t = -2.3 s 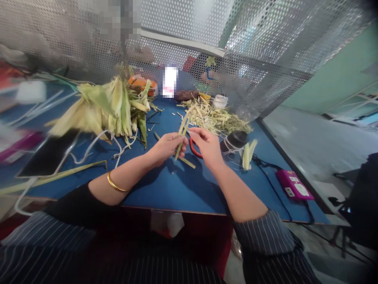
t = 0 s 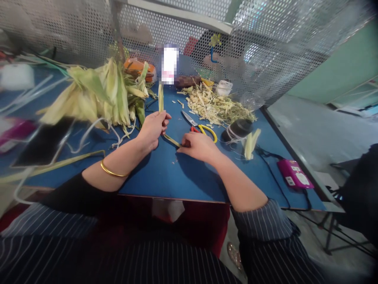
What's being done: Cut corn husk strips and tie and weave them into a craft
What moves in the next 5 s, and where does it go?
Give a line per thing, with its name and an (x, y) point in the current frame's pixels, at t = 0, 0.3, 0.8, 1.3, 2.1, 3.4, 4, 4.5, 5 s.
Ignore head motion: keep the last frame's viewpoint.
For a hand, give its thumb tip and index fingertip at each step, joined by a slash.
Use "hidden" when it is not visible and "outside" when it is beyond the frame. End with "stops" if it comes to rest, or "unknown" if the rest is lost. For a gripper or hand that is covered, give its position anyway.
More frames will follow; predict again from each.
bunch of thin corn husk strips: (161, 105) (161, 102) (174, 113) (175, 114) (180, 117) (177, 117) (175, 116) (175, 118) (175, 120)
wide corn husk strip: (172, 141) (185, 128) (183, 128) (183, 130) (189, 120) (188, 115) (189, 114) (191, 111) (190, 114)
left hand: (168, 113)/(170, 119) (175, 116)/(173, 119) (184, 127)/(178, 129) (184, 125)/(181, 126) (190, 131)/(182, 133) (188, 129)/(184, 133) (187, 128)/(184, 131) (191, 129)/(184, 133) (190, 132)/(185, 134)
right hand: (180, 149)/(185, 147) (185, 132)/(188, 135) (182, 132)/(184, 134) (182, 134)/(184, 134) (187, 127)/(190, 131) (184, 130)/(186, 135) stops

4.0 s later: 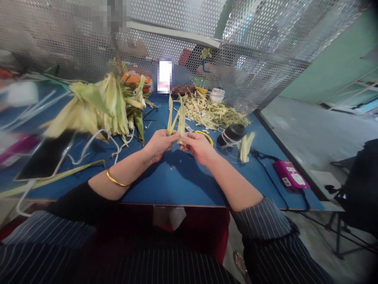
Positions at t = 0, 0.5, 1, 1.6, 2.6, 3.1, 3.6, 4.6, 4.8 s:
wide corn husk strip: (182, 124) (184, 122) (183, 124) (184, 124) (185, 119) (187, 117) stops

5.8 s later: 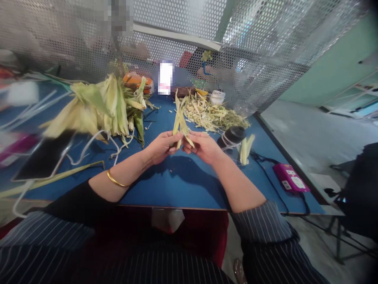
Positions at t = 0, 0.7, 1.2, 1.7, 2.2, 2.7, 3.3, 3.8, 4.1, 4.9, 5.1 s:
bunch of thin corn husk strips: (177, 125) (180, 129) (180, 134) (179, 134) (177, 132) (171, 129) (174, 129) (172, 128) (169, 128) (173, 131) (174, 131)
wide corn husk strip: (185, 129) (187, 139) (189, 141) (188, 141) (231, 139) (203, 132) (187, 135) (183, 137) stops
left hand: (186, 135)/(184, 144) (187, 138)/(187, 142) (189, 142)/(187, 144) (188, 140)/(185, 143) (185, 140)/(180, 143) (179, 130)/(178, 135) (187, 137)/(183, 142) (183, 137)/(180, 141) (183, 135)/(179, 139) (184, 139)/(180, 144) (183, 139)/(179, 142)
right hand: (186, 136)/(186, 142) (185, 135)/(183, 139) (187, 131)/(190, 139) (184, 134)/(186, 139) (227, 110)/(228, 124) (205, 120)/(206, 126) (185, 136)/(187, 135) (183, 137)/(187, 138) (184, 137)/(185, 137) (183, 142)/(185, 145) (184, 142)/(185, 145)

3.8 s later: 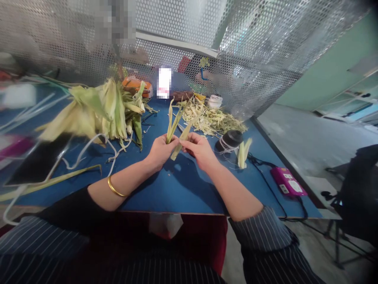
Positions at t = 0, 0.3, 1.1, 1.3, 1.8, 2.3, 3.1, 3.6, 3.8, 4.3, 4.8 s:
wide corn husk strip: (181, 141) (181, 140) (180, 142) (181, 140) (182, 138) (182, 139) (179, 143) (182, 139) (186, 135) (209, 138) (222, 133)
left hand: (182, 141)/(179, 145) (181, 139)/(177, 143) (182, 143)/(178, 147) (181, 143)/(178, 146) (180, 143)/(178, 146) (180, 144)/(179, 146) (183, 137)/(180, 143) (178, 135)/(178, 141) (176, 134)/(172, 138) (177, 136)/(179, 143) (178, 140)/(179, 146)
right hand: (181, 141)/(185, 142) (182, 142)/(183, 141) (182, 146)/(183, 149) (182, 146)/(184, 149) (181, 146)/(183, 149) (181, 145)/(182, 148) (180, 142)/(182, 144) (184, 138)/(184, 141) (191, 134)/(191, 137) (213, 123)/(213, 125) (228, 119)/(227, 119)

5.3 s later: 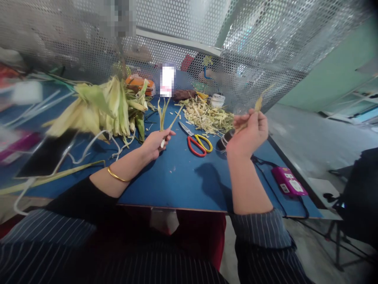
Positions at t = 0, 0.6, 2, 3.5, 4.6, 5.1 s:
bunch of thin corn husk strips: (163, 126) (173, 129) (174, 126) (189, 139) (193, 140) (192, 143)
wide corn husk strip: (255, 110) (181, 132) hidden hidden hidden hidden
narrow corn husk sliver: hidden hidden hidden hidden (174, 120) (149, 112)
left hand: (172, 129)/(174, 135) (183, 134)/(186, 135) (180, 133)/(181, 140) (189, 145)/(188, 150) (176, 130)/(180, 138) (145, 118)/(145, 119)
right hand: (256, 113)/(251, 113) (183, 138)/(184, 140) (175, 145)/(181, 154) (192, 130)/(193, 134) (201, 125)/(200, 130) (196, 129)/(196, 133)

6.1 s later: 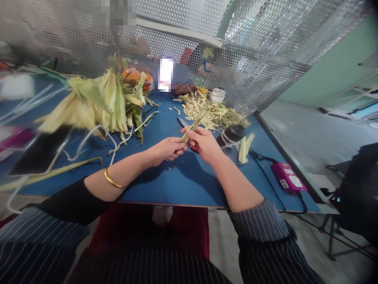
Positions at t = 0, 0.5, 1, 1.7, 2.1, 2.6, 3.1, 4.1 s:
left hand: (188, 146)/(186, 150) (169, 123)/(189, 138) (173, 128)/(186, 137) (184, 129)/(185, 141) (189, 142)/(191, 148) (189, 141)/(193, 149) (173, 127)/(189, 140) (188, 139)/(191, 146)
right hand: (186, 131)/(183, 132) (202, 119)/(202, 125) (195, 124)/(193, 128) (193, 126)/(190, 130) (190, 128)/(190, 135) (191, 129)/(192, 133) (190, 127)/(189, 131) (192, 126)/(191, 130)

